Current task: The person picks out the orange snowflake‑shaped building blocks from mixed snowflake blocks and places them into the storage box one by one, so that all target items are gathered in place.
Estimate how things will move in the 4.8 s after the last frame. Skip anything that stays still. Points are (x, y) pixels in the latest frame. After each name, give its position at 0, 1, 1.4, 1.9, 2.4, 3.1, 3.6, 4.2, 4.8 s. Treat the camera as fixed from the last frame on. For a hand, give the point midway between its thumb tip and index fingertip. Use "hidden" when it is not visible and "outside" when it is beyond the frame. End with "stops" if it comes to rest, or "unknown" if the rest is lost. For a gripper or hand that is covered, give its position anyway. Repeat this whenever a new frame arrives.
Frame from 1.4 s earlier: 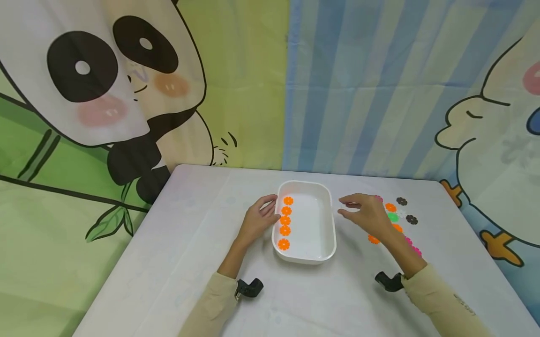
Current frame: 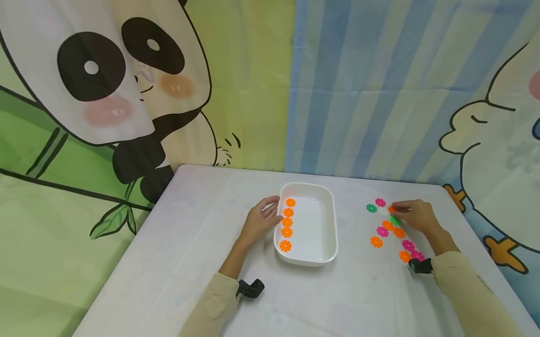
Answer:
orange snowflake block: (393, 210) (382, 198) (353, 190) (313, 194) (302, 199) stops
right hand: (392, 210) (382, 200) (352, 192) (311, 195) (297, 201) (295, 204) (296, 201) (337, 199) (369, 238)

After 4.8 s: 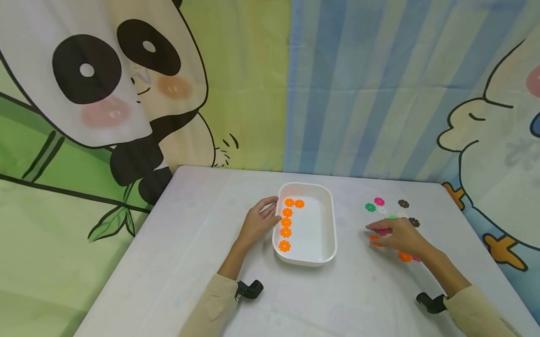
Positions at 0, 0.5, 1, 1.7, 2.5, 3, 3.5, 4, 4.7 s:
orange snowflake block: (374, 240) (375, 241) (375, 241) (374, 240) (366, 221) (331, 208) (304, 208) (298, 211) (298, 212)
right hand: (368, 237) (373, 243) (374, 243) (372, 244) (367, 225) (331, 211) (302, 211) (294, 213) (294, 215)

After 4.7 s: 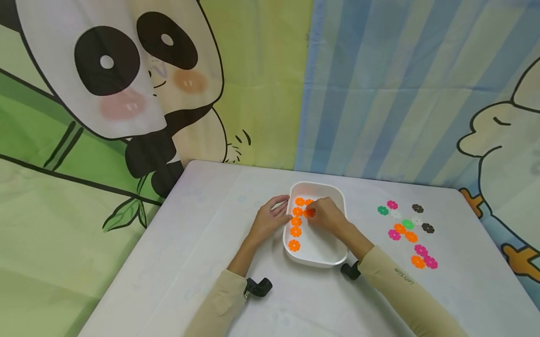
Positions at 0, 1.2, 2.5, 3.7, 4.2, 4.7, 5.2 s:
orange snowflake block: (400, 228) (400, 228) (400, 227) (389, 212) (356, 206) (320, 214) (310, 220)
right hand: (306, 215) (347, 204) (399, 230) (388, 215) (354, 209) (317, 217) (305, 223)

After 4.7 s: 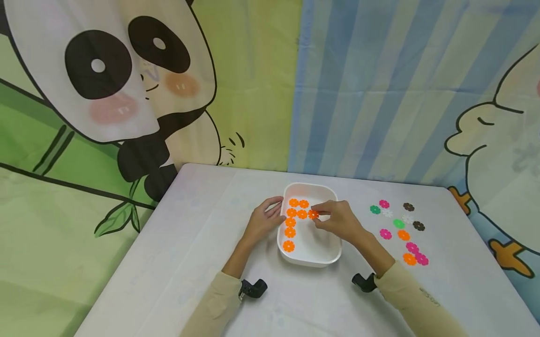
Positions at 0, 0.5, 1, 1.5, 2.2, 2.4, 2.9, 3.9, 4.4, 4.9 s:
orange snowflake block: (313, 214) (303, 220) stops
right hand: (310, 217) (298, 223) (299, 225) (298, 226) (300, 221) (319, 214) (388, 226) (404, 239) (404, 240) (401, 231)

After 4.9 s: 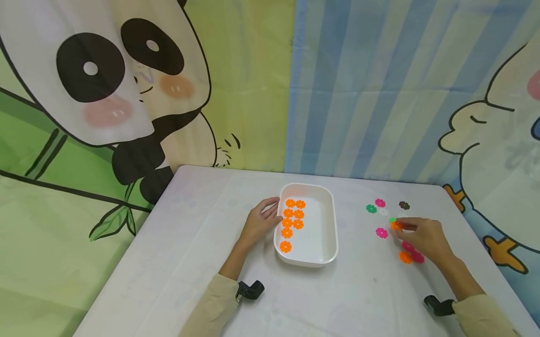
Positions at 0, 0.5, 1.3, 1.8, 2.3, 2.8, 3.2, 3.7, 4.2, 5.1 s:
orange snowflake block: (397, 226) (363, 212) (309, 216) (298, 226) (299, 231) stops
right hand: (396, 230) (363, 215) (308, 218) (295, 229) (295, 234) (293, 236) (295, 232) (353, 225) (397, 251) (404, 259)

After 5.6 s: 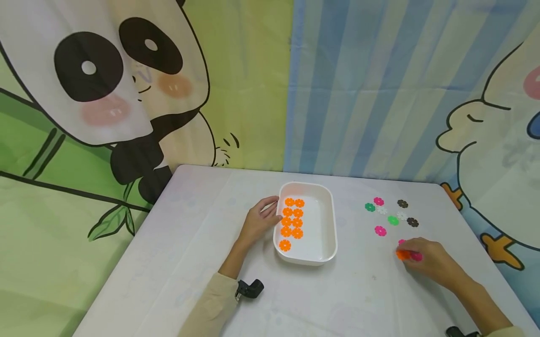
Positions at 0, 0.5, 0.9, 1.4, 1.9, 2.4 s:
orange snowflake block: (403, 255) (401, 253) (391, 243) (345, 227) (308, 233) (297, 241)
right hand: (400, 259) (398, 258) (391, 248) (345, 230) (308, 236) (293, 245)

